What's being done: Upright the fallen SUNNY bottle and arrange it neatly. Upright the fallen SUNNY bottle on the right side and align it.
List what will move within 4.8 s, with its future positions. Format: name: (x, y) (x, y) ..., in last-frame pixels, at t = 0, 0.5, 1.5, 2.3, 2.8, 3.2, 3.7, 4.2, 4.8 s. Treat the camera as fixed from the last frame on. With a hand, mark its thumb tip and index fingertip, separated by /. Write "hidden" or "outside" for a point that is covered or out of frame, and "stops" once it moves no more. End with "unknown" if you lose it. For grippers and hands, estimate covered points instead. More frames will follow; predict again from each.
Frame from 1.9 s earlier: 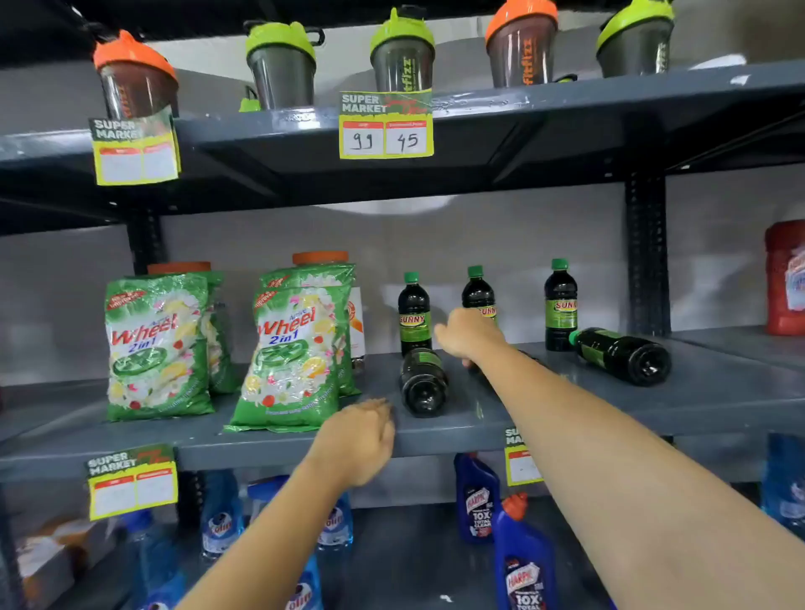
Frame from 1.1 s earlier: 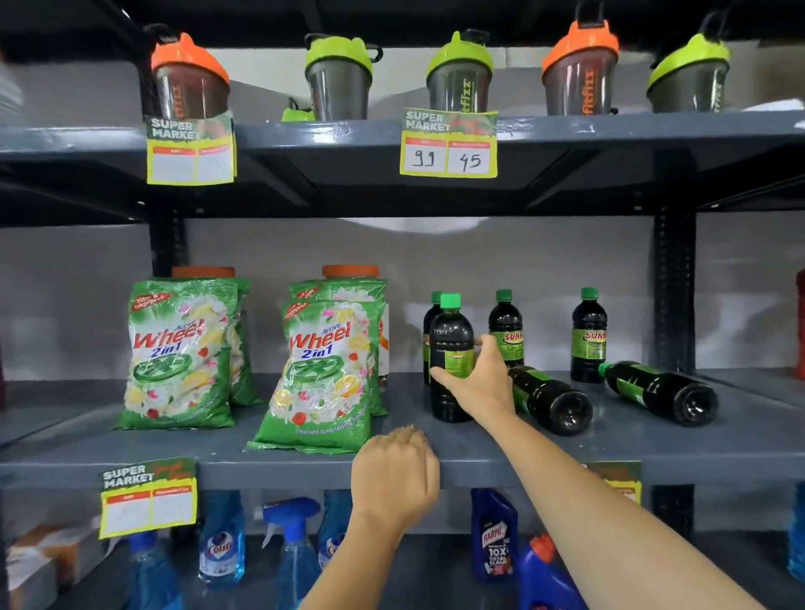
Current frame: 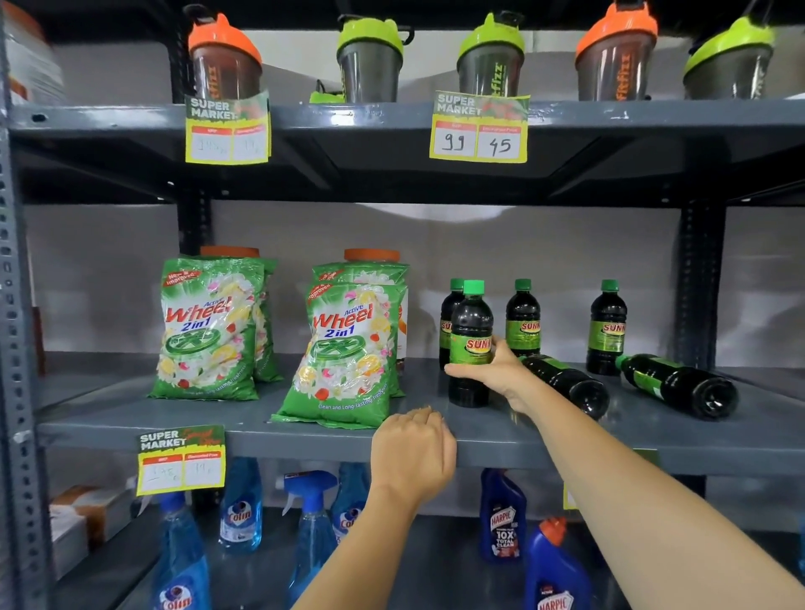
dark SUNNY bottle with green cap: (470, 346) (472, 345) (480, 361) stops
dark SUNNY bottle with green cap: (565, 384) (565, 384) (565, 384) (564, 390) (561, 342) (558, 344) stops
left hand: (438, 425)/(433, 445) (436, 424)/(433, 445) (438, 425)/(435, 428) (578, 457)/(554, 435) stops
right hand: (445, 373)/(470, 347) (443, 380)/(478, 350) (468, 379)/(506, 345) (527, 360)/(555, 367) (532, 354)/(572, 342) (547, 368)/(552, 343) (547, 371)/(551, 347) (549, 380)/(547, 357) (535, 378)/(544, 350)

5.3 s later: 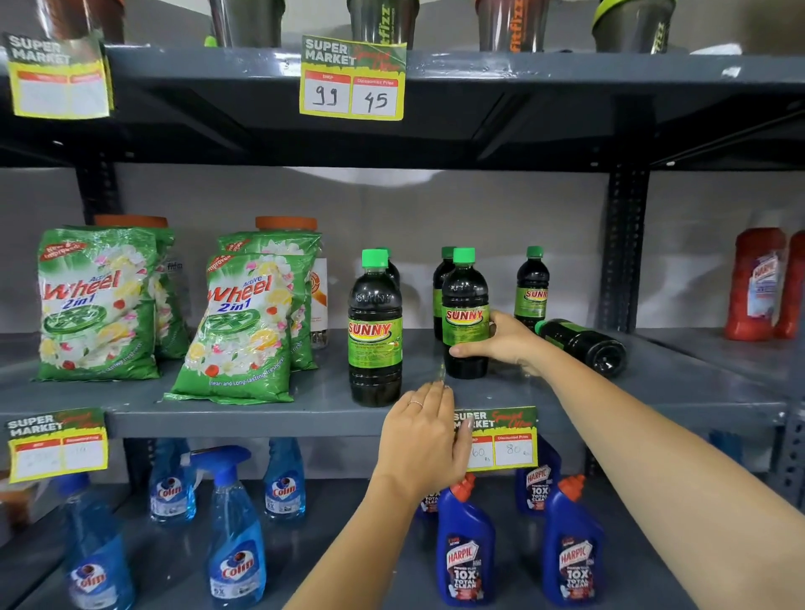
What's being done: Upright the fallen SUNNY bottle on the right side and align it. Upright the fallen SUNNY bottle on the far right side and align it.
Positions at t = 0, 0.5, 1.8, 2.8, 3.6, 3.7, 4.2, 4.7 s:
dark SUNNY bottle with green cap: (465, 316) (478, 331) (474, 330) stops
dark SUNNY bottle with green cap: (582, 346) (582, 346) (582, 346) (584, 348) (568, 310) stops
left hand: (466, 420)/(444, 399) (467, 423)/(443, 406) (469, 422)/(443, 404) (567, 420)/(540, 400) (567, 418)/(542, 397) stops
right hand: (449, 355)/(461, 326) (460, 381)/(473, 336) (460, 374)/(476, 344) (578, 303)/(601, 330) (552, 338)/(578, 321) (552, 340)/(580, 320) (554, 338)/(588, 301) (552, 347)/(565, 322)

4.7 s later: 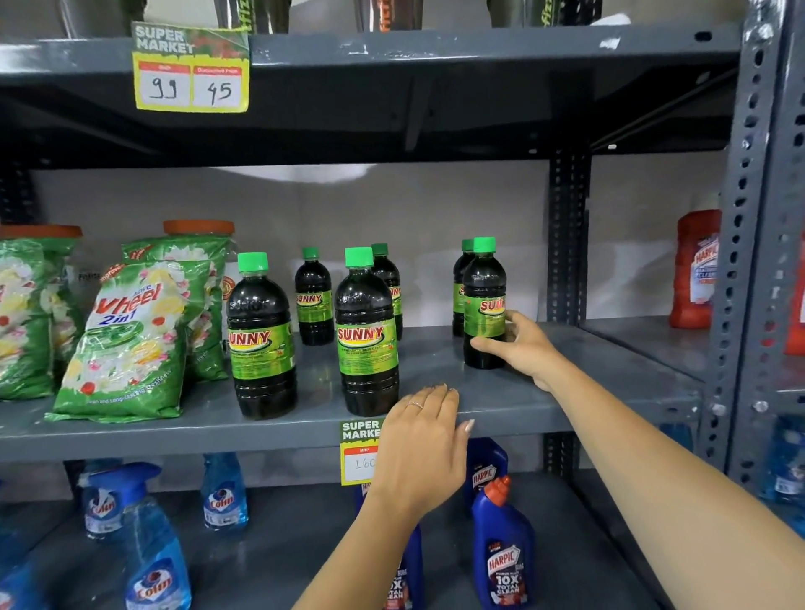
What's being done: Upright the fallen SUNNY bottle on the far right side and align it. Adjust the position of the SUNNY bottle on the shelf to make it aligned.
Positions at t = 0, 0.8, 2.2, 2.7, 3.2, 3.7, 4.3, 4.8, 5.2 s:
dark SUNNY bottle with green cap: (484, 306) (484, 305) (511, 320) stops
left hand: (466, 422)/(452, 400) (464, 424)/(451, 403) (397, 384)/(363, 352) (408, 384)/(373, 351) (409, 385)/(376, 354) (412, 389)/(376, 352) (357, 364)/(318, 336) (290, 398)/(258, 379) (292, 407)/(248, 384)
right hand: (469, 345)/(490, 318) (465, 347)/(485, 328) (490, 385)/(508, 340) (492, 388)/(514, 339) (492, 391)/(508, 343) (491, 391)/(510, 341) (533, 335)/(566, 312) (359, 408)/(393, 353) (369, 407)/(389, 352)

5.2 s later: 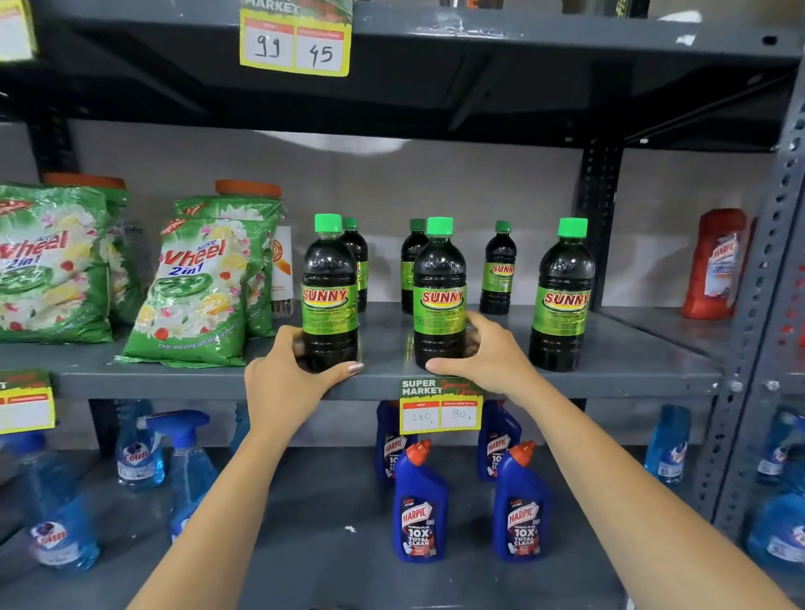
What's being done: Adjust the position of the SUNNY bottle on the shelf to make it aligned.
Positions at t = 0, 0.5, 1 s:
left hand: (361, 361)/(314, 339) (365, 363)/(315, 338) (350, 340)/(307, 315)
right hand: (426, 366)/(441, 318) (423, 369)/(448, 318) (479, 322)/(513, 292)

